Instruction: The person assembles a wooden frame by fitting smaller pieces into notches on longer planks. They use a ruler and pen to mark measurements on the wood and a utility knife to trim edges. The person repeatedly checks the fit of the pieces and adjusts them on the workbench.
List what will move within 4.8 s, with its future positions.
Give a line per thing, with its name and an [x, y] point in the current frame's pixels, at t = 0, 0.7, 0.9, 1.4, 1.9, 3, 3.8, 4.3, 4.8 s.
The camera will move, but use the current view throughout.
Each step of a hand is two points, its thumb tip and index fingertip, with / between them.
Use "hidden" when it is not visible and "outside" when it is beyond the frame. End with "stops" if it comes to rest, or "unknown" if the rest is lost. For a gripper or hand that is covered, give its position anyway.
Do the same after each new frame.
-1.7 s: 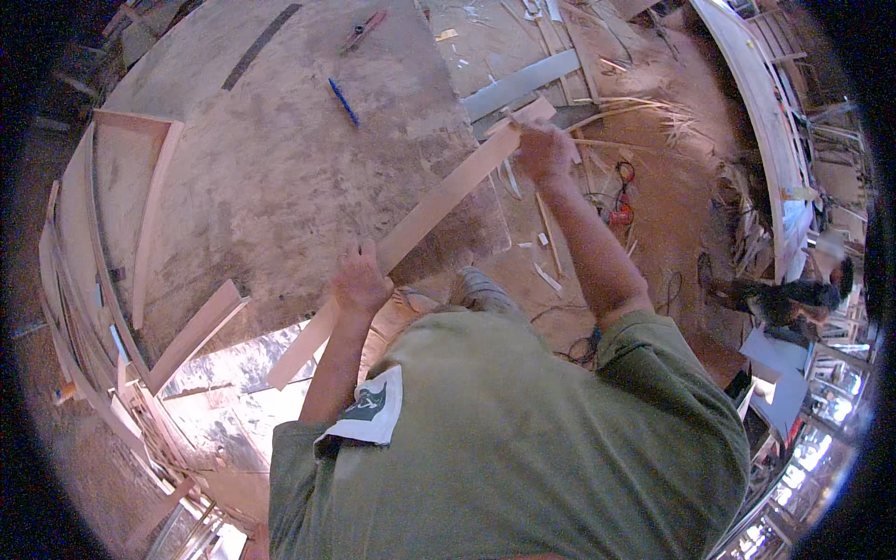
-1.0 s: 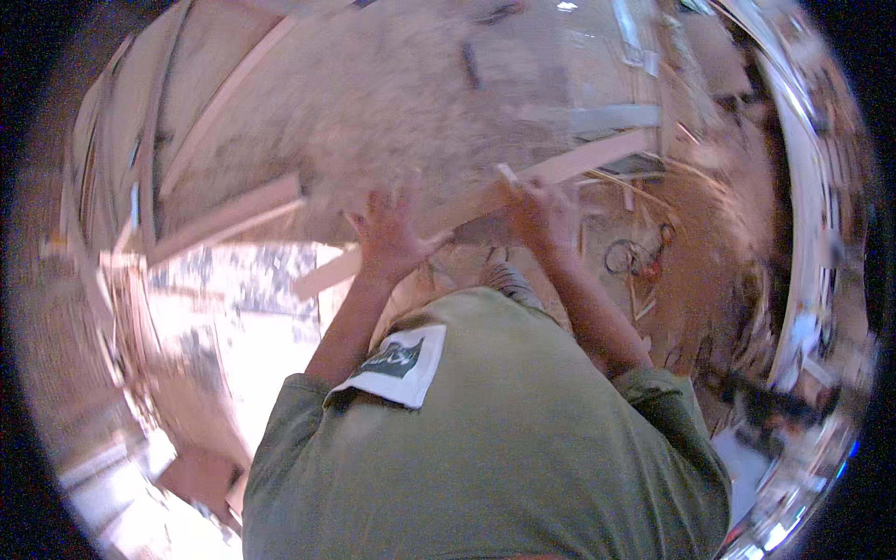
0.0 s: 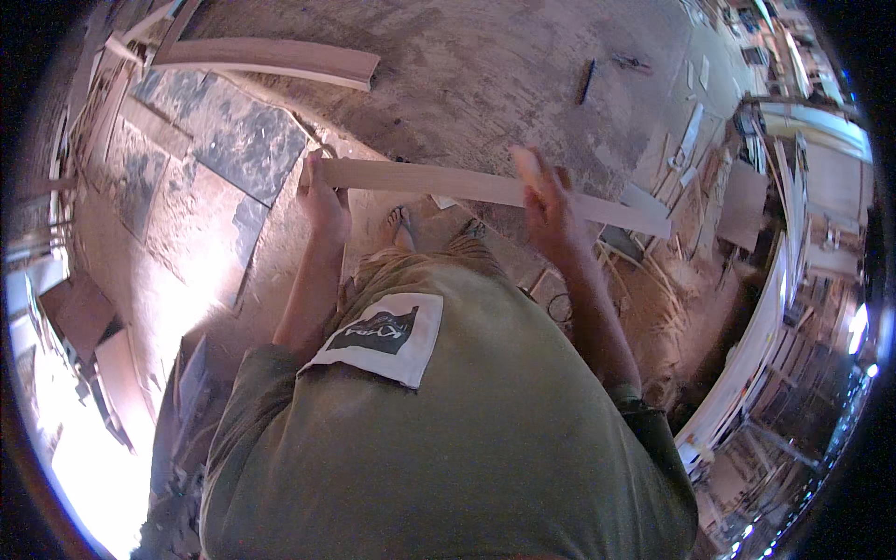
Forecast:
long L-shaped wooden frame piece: [483, 188] [520, 193] [530, 195] [511, 194] [452, 178] [447, 184] [476, 227] [429, 174] [475, 192]
small rectangular wooden block: [525, 162] [595, 210] [640, 219] [632, 218] [476, 176] [387, 131] [361, 147] [465, 184] [599, 205]
left hand: [312, 156]/[320, 153] [291, 153]/[295, 153] [276, 161]/[281, 160] [276, 157]/[276, 153] [311, 153]/[323, 151] [314, 154]/[341, 130] [325, 148]/[337, 134] [325, 158]/[338, 143] [304, 158]/[321, 146]
right hand: [518, 192]/[526, 148] [609, 227]/[607, 198] [651, 235]/[649, 206] [642, 236]/[642, 208] [479, 189]/[470, 156] [363, 154]/[352, 119] [342, 173]/[328, 135] [457, 205]/[445, 168] [591, 219]/[589, 186]

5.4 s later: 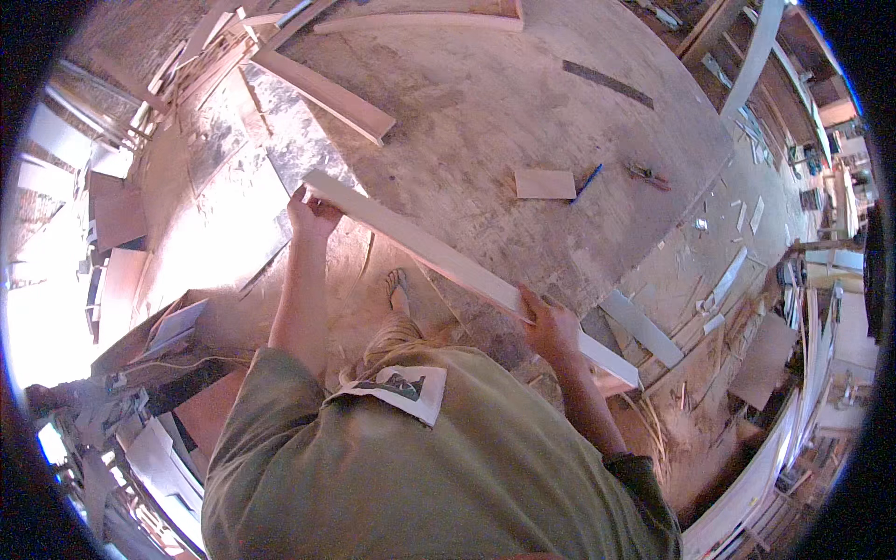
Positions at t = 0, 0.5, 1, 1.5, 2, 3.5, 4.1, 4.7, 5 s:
long L-shaped wooden frame piece: [455, 266] [851, 205] [687, 171] [475, 175] [544, 172] [461, 225] [461, 222] [455, 219] [463, 217]
red utility knife: [647, 175] [647, 175] [647, 175] [647, 175] [647, 175] [611, 262] [618, 260] [589, 286] [592, 283]
left hand: [303, 185]/[323, 177] [341, 170]/[365, 172] [192, 137]/[202, 126] [380, 151]/[356, 87] [565, 168]/[556, 139] [475, 234]/[493, 206] [552, 247]/[560, 235] [557, 268]/[561, 240] [561, 269]/[565, 243]
right hand: [518, 320]/[527, 283] [849, 297]/[864, 278] unknown

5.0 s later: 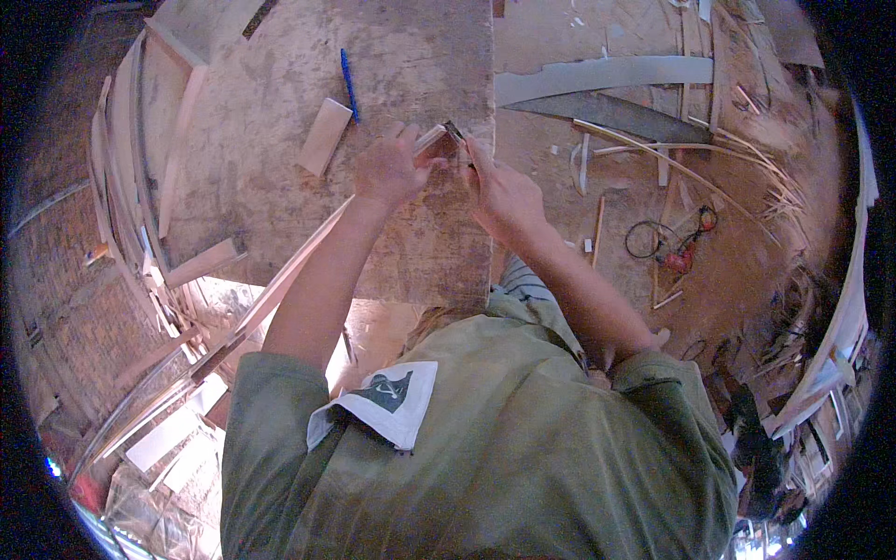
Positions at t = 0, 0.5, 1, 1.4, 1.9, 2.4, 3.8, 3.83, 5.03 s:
long L-shaped wooden frame piece: [301, 256] [297, 257] [294, 259] [292, 258] [290, 258] [291, 258] [312, 252] [311, 251] [324, 245]
red utility knife: [463, 151] [460, 152] [479, 175] [490, 158] [467, 153] [461, 146] [459, 120] [458, 118] [492, 56]
left hand: [438, 163]/[415, 136] [439, 162]/[413, 137] [441, 161]/[414, 134] [443, 162]/[416, 132] [436, 160]/[415, 137] [440, 161]/[414, 136] [434, 164]/[410, 139] [434, 163]/[410, 138] [448, 165]/[431, 148]
right hand: [471, 178]/[472, 146] [468, 180]/[466, 147] [483, 198]/[483, 165] [492, 189]/[492, 154] [469, 172]/[471, 137] [464, 168]/[463, 136] [446, 149]/[453, 154] [447, 149]/[455, 153] [491, 83]/[495, 43]

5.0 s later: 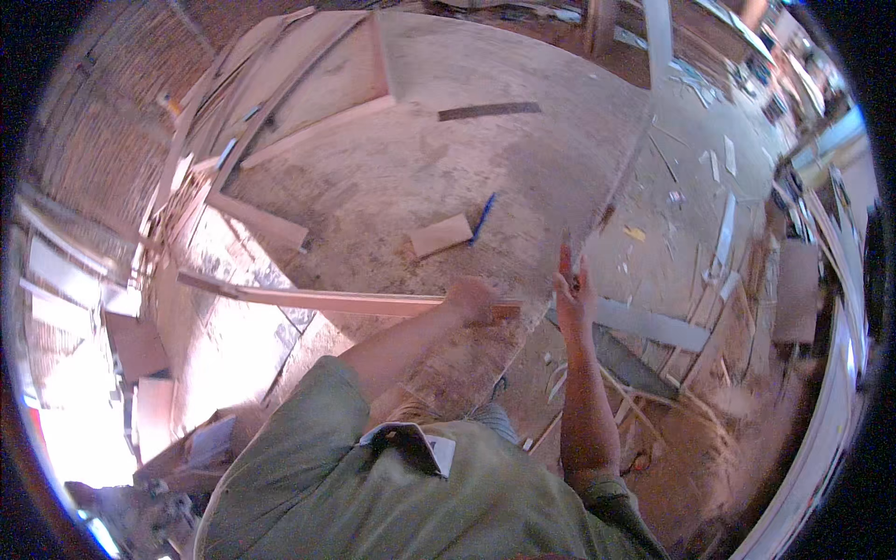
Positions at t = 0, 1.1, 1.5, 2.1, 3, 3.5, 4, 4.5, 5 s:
long L-shaped wooden frame piece: [357, 302] [348, 300] [346, 265] [418, 264] stops
red utility knife: [567, 263] [502, 191] stops
dark flat sanding stick: [489, 111] [489, 111] [489, 111] [489, 111] [478, 130] [450, 81] [353, 220] [489, 399] [564, 495]
left hand: [497, 315]/[492, 297] [362, 430]/[354, 421] [330, 423]/[321, 417] [325, 408]/[321, 404] [303, 398]/[299, 403] [305, 387]/[300, 390] [311, 377]/[307, 376] [311, 439]/[306, 436] [393, 440]/[389, 436]
right hand: [561, 280]/[579, 257] [439, 316]/[456, 306] [435, 367]/[460, 369] [492, 355]/[497, 360] [509, 136]/[501, 115] [469, 97]/[472, 78] [408, 176]/[413, 178] [523, 394]/[544, 388] [563, 491]/[573, 489]

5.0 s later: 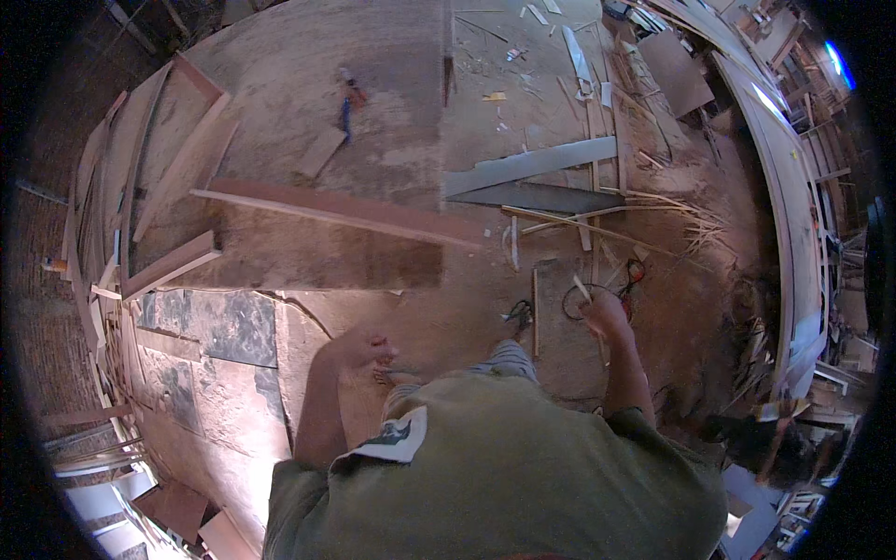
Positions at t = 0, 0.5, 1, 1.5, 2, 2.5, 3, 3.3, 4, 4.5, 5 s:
small rectangular wooden block: [321, 151] [321, 151] [319, 148] [296, 71] outside outside outside outside [224, 15] [181, 24] [145, 95]
dark flat sanding stick: [582, 290] [643, 258] [616, 113] [578, 20] outside outside outside outside outside outside hidden
left hand: [395, 354]/[390, 356] [509, 156]/[502, 162] [324, 168]/[292, 154] [306, 84]/[277, 86] outside outside outside outside/[303, 3] [237, 18]/[226, 27] [191, 28]/[181, 37] [153, 98]/[147, 108]
right hand: [582, 302]/[589, 297] [634, 272]/[638, 275] [649, 217]/[651, 219] [626, 140]/[631, 142] outside [537, 3]/[540, 2] outside outside outside outside [232, 5]/[233, 5]

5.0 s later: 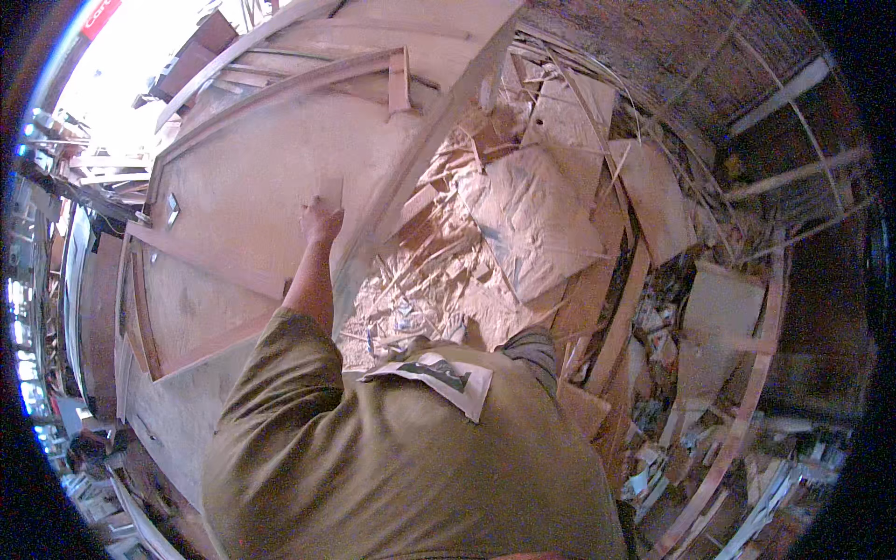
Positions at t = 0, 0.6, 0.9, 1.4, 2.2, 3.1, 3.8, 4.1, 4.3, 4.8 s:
small rectangular wooden block: [329, 195] [338, 183] [344, 177] stops
dark flat sanding stick: hidden hidden hidden hidden [472, 101] [440, 120] stops
long wooden frame piece with short end arm: [266, 95] [270, 106] [288, 100] [296, 97] [320, 112] stops
left hand: [334, 210]/[315, 198] [389, 102]/[358, 110] [409, 104]/[384, 111] [421, 109]/[403, 114] [437, 138]/[412, 128] [429, 141]/[421, 153] stops
right hand: [583, 384]/[600, 378] [627, 213]/[635, 214] [618, 191]/[623, 190] [607, 176]/[610, 172] [464, 92]/[466, 90] [431, 96]/[431, 100] [429, 96]/[430, 102] [427, 101]/[429, 106] [427, 102]/[429, 105] [429, 94]/[430, 101]

